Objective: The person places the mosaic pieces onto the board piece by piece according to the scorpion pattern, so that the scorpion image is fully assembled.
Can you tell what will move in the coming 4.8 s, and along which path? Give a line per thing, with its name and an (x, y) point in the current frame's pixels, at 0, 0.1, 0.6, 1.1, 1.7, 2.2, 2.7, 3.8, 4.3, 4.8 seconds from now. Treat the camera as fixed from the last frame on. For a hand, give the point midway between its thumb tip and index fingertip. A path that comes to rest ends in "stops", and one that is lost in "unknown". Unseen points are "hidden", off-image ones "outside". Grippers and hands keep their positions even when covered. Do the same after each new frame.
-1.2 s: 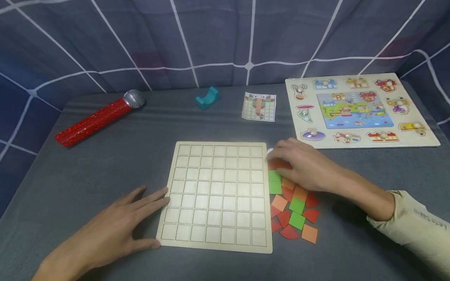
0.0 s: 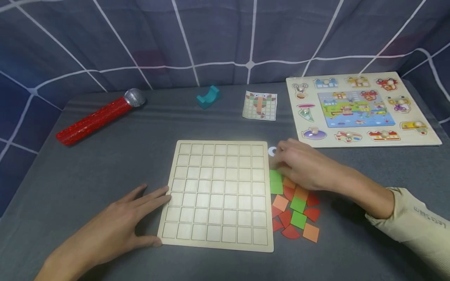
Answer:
red quarter-circle tile: (280, 163) (281, 163) (285, 162) (271, 162) (251, 162) (231, 154) (202, 149) (194, 148) stops
right hand: (273, 170) (274, 170) (279, 169) (270, 170) (249, 166) (225, 157) (198, 150) (191, 151) (195, 153) (197, 152)

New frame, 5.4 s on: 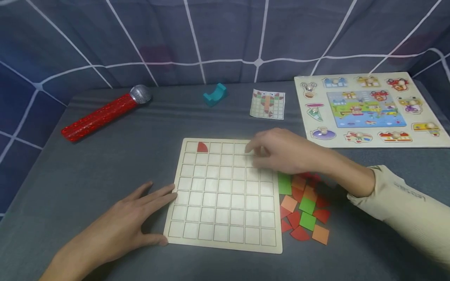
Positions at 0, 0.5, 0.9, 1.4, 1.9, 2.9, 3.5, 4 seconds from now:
red quarter-circle tile: hidden (298, 164) (298, 164) (296, 166) (294, 166) (232, 166) (192, 157) (188, 157)
right hand: (249, 159) (291, 165) (290, 171) (290, 170) (288, 170) (229, 169) (191, 159) (186, 161)

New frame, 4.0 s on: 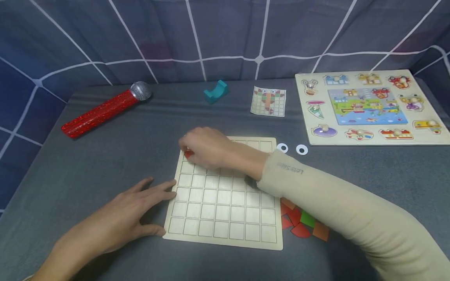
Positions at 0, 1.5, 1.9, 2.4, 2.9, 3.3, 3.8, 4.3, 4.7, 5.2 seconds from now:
green square tile: (285, 173) (285, 173) (285, 173) (285, 173) (285, 173) (287, 172) (285, 173) (285, 172) (282, 169) (253, 166)
right hand: (186, 158) (201, 154) (233, 163) (267, 177) (280, 176) (285, 179) (283, 178) (284, 177) (280, 172) (249, 170)

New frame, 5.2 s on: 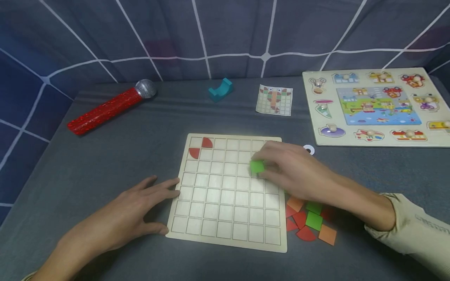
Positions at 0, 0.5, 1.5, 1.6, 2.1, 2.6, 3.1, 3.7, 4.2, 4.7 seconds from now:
green square tile: (257, 166) (222, 158) (205, 155) stops
right hand: (254, 170) (218, 162) (205, 160) (206, 160) (210, 157) (209, 157) (207, 156) (219, 159) (239, 168) (277, 177)

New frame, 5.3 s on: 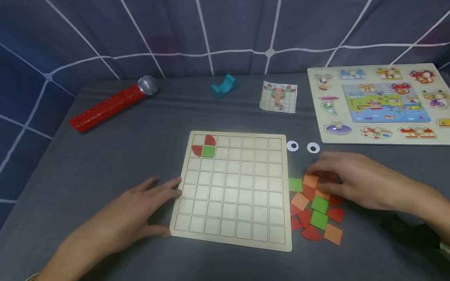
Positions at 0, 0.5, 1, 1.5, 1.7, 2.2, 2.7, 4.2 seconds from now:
white round eye piece: (292, 146) (292, 146) (292, 146) (293, 149) (293, 149) (292, 147) (262, 144) (222, 141)
right hand: (311, 186) (310, 184) (297, 158) (293, 152) (293, 153) (292, 151) (262, 146) (222, 142)

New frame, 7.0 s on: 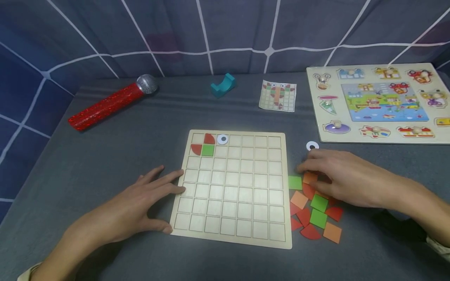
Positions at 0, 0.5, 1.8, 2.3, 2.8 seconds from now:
red quarter-circle tile: (308, 190) (309, 190) (310, 185) (291, 175) (262, 163)
right hand: (303, 184) (307, 197) (300, 192) (287, 181) (259, 169)

